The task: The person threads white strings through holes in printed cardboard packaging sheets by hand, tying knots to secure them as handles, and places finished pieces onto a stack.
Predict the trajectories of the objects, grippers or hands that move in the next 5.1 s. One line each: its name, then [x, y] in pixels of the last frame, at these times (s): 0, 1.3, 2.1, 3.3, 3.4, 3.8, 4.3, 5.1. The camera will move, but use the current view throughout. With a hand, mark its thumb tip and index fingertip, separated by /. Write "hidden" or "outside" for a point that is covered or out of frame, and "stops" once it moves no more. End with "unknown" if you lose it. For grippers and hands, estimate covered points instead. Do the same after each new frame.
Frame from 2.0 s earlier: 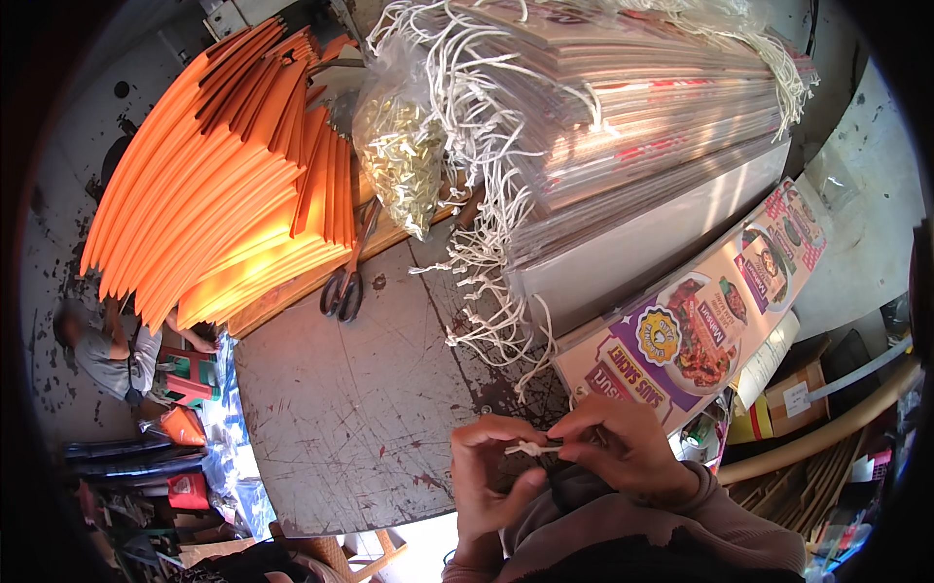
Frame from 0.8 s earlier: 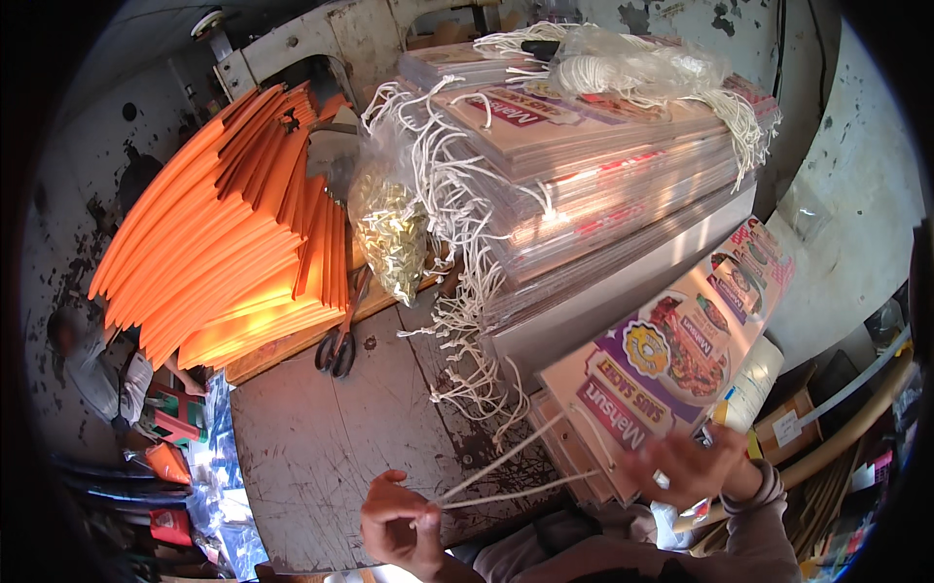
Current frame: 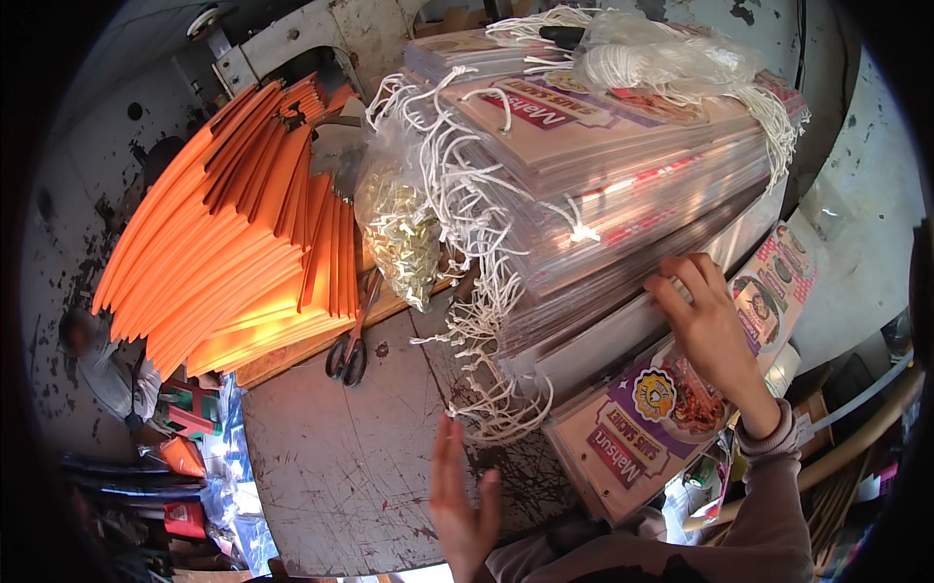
printed cardboard sheet: [642, 318] [660, 308] stops
white string: hidden [772, 184] [795, 241] [613, 465] [578, 472] [549, 516] [686, 440] [696, 434]
left hand: [491, 468]/[453, 425] [484, 464]/[478, 427] [453, 492]/[456, 474] [574, 513]/[575, 497] [552, 505]/[549, 496] [435, 496]/[435, 500] [566, 515]/[563, 507] [645, 527]/[624, 501]
right hand: [666, 320]/[654, 288] [754, 204]/[771, 183] [819, 309]/[815, 308] outside outside [770, 508]/[760, 502] [710, 441]/[712, 425] [685, 451]/[688, 446]

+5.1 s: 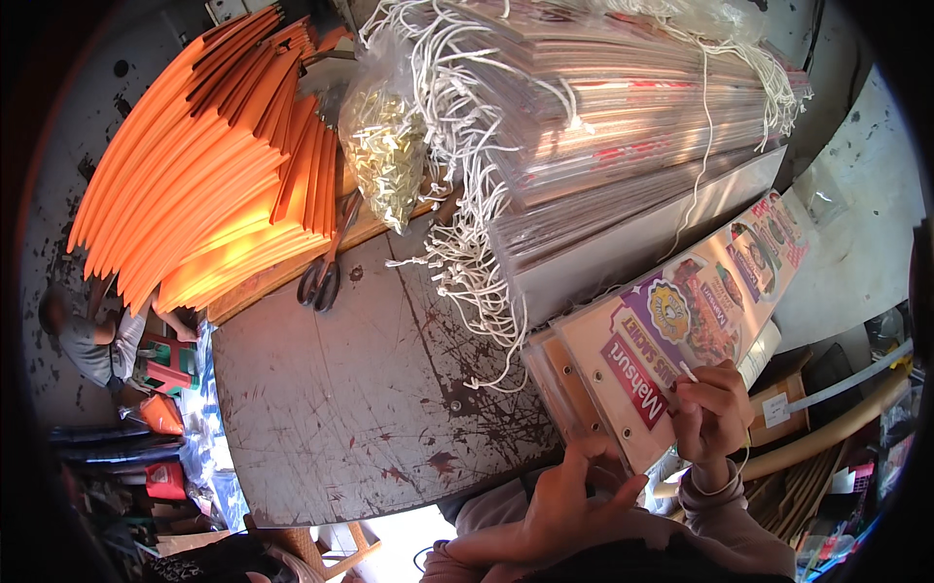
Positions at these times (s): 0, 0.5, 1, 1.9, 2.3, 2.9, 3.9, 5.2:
printed cardboard sheet: [692, 312] [686, 313] [670, 338] [659, 342] [661, 341] [660, 342] [653, 331] [659, 328]
white string: [690, 375] [712, 483] [731, 477] [564, 462] [564, 462] [562, 461] [585, 442] [537, 414]
left hand: [634, 476]/[612, 445] [577, 453]/[579, 433] [550, 459]/[549, 440] [548, 469]/[554, 456] [548, 468]/[554, 455] [551, 469]/[555, 459] [511, 435]/[523, 435] [518, 416]/[524, 400]
right hand: [678, 393]/[682, 386] [680, 352]/[679, 340] [639, 392]/[633, 370] [602, 470]/[570, 440] [597, 470]/[565, 437] [568, 472]/[581, 452] [634, 453]/[641, 433] [556, 426]/[542, 403]

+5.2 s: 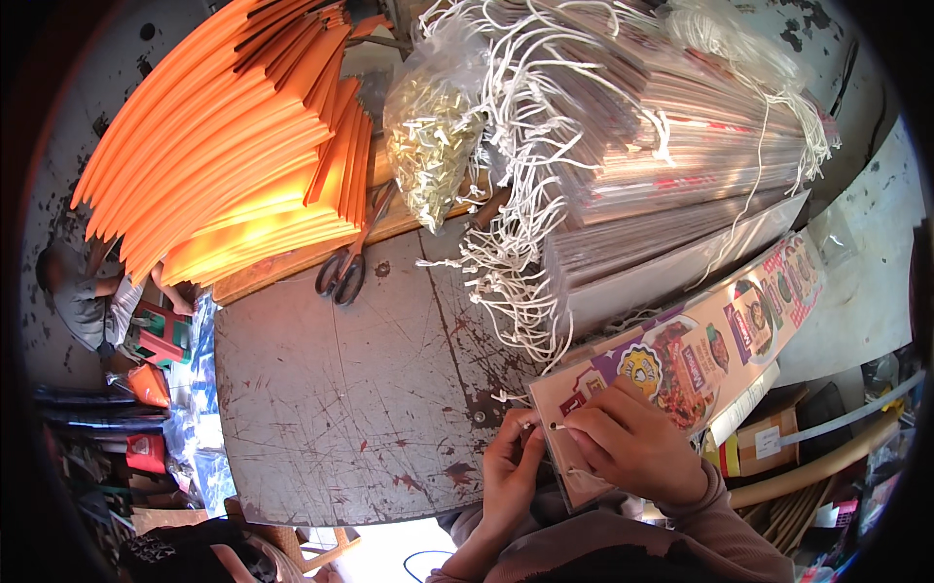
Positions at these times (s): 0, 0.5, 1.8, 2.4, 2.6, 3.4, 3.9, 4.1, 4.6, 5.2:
printed cardboard sheet: [686, 356] [679, 357] [684, 361] [686, 366] [686, 367] [707, 351] [708, 350] [705, 350] [711, 346] [702, 355]
white string: [563, 431] [563, 464] [564, 445] [570, 484] [570, 485] [547, 465] [586, 427] [582, 427] [586, 447] [565, 476]
left hand: [540, 431]/[548, 415] [540, 431]/[546, 425] [540, 443]/[548, 435] [543, 449]/[552, 436] [549, 449]/[556, 441] [485, 478]/[490, 470] [521, 512]/[578, 466] [484, 535]/[574, 445] [460, 555]/[541, 475] [549, 487]/[557, 470]
right hand: [584, 445]/[576, 421] [570, 441]/[564, 430] [571, 448]/[576, 436] [572, 459]/[560, 440] [572, 455]/[560, 431] [586, 475]/[596, 414] [553, 514]/[560, 495] [550, 513]/[557, 495] [576, 505]/[579, 494] [573, 467]/[579, 454]

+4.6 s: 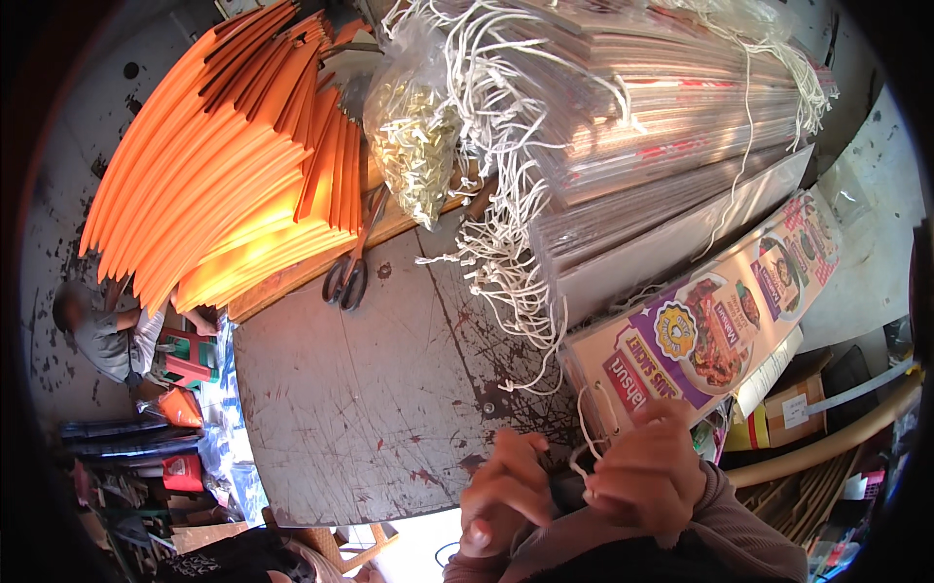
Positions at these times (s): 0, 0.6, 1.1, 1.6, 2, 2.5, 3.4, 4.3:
printed cardboard sheet: [709, 324] [704, 330] [705, 328] [704, 326] [705, 324] [711, 319] [756, 293] [709, 249]
white string: [584, 437] [570, 466] [560, 453] [557, 443] [530, 443] [531, 474] [601, 413] [520, 378]
white string: [747, 150] [747, 150] [747, 150] [747, 150] [747, 150] [747, 150] [747, 150] [740, 103]
left hand: [460, 550]/[538, 468] [555, 477]/[560, 461] [551, 462]/[558, 456] [554, 446]/[538, 442] [519, 442]/[504, 440] [558, 460]/[541, 459] [536, 427]/[525, 432] [455, 394]/[442, 386]
right hand: [575, 497]/[575, 487] [574, 457]/[578, 445] [556, 469]/[557, 448] [561, 461]/[560, 441] [554, 451]/[549, 438] [556, 449]/[551, 444] [695, 423]/[699, 387] [723, 207]/[711, 186]

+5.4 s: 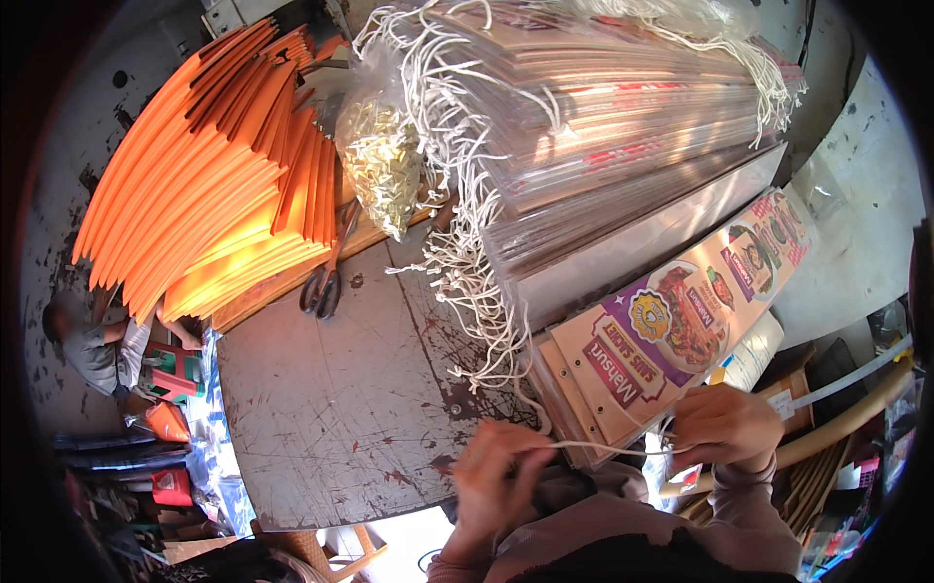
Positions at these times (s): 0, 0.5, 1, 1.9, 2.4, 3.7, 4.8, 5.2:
printed cardboard sheet: [683, 312] [683, 309] [669, 331] [672, 318] [687, 357] [650, 339] stops
white string: [606, 447] [681, 355] [661, 390] [661, 391] [755, 367] [587, 469] [542, 456] [535, 455]
left hand: [561, 459]/[557, 441] [561, 472]/[567, 450] [542, 443]/[546, 440] [570, 430]/[548, 395] [579, 451]/[551, 432] [543, 488]/[544, 480] [532, 462]/[538, 449] [531, 465]/[538, 447]
right hand: [670, 462]/[676, 444] [705, 345]/[689, 346] [666, 388]/[669, 383] [666, 390]/[677, 387] [795, 314]/[782, 348] [637, 462]/[617, 435] [581, 473]/[555, 446] [567, 475]/[550, 459]

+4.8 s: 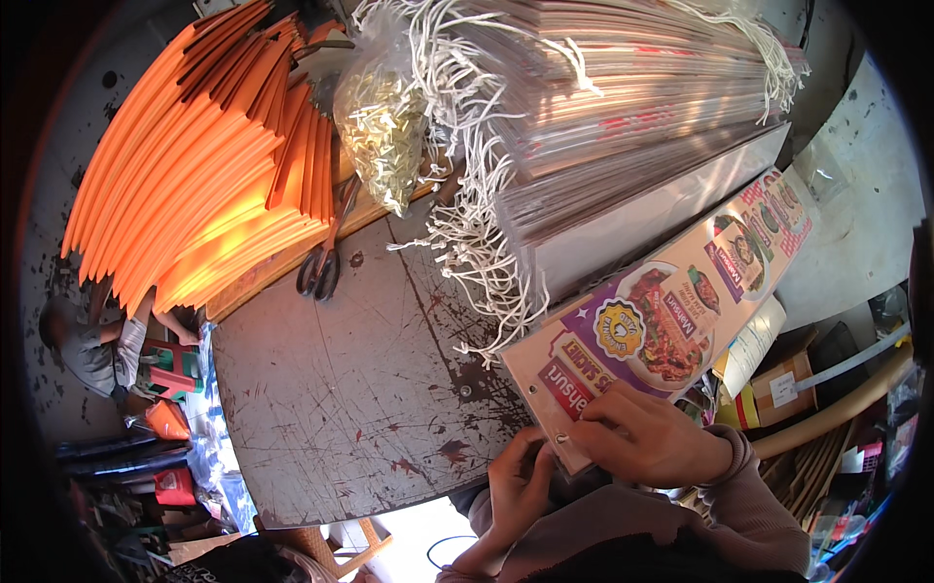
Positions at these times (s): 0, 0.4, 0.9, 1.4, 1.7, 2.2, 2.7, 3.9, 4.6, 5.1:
white string: [566, 437] [557, 437] [619, 426] [689, 408] [689, 408] [689, 408] hidden hidden hidden hidden
wooden-handled awl: [448, 189] [448, 189] [448, 189] [448, 189] [441, 191] [386, 268] [608, 459] [573, 462] [601, 414] [565, 406]
left hand: [548, 445]/[554, 431] [547, 448]/[553, 429] [552, 454]/[559, 439] [419, 384]/[402, 357] [435, 215]/[421, 195] [384, 306]/[386, 291] [533, 466]/[511, 446] [571, 468]/[563, 437] [555, 451]/[560, 428] [560, 446]/[561, 436]
right hand: [603, 455]/[576, 427] [588, 458]/[571, 441] [572, 460]/[570, 445] [755, 296]/[752, 294] [817, 273]/[823, 260] [712, 388]/[694, 331] [619, 471]/[642, 443] [572, 477]/[592, 467] [582, 417]/[625, 400] [540, 403]/[583, 389]

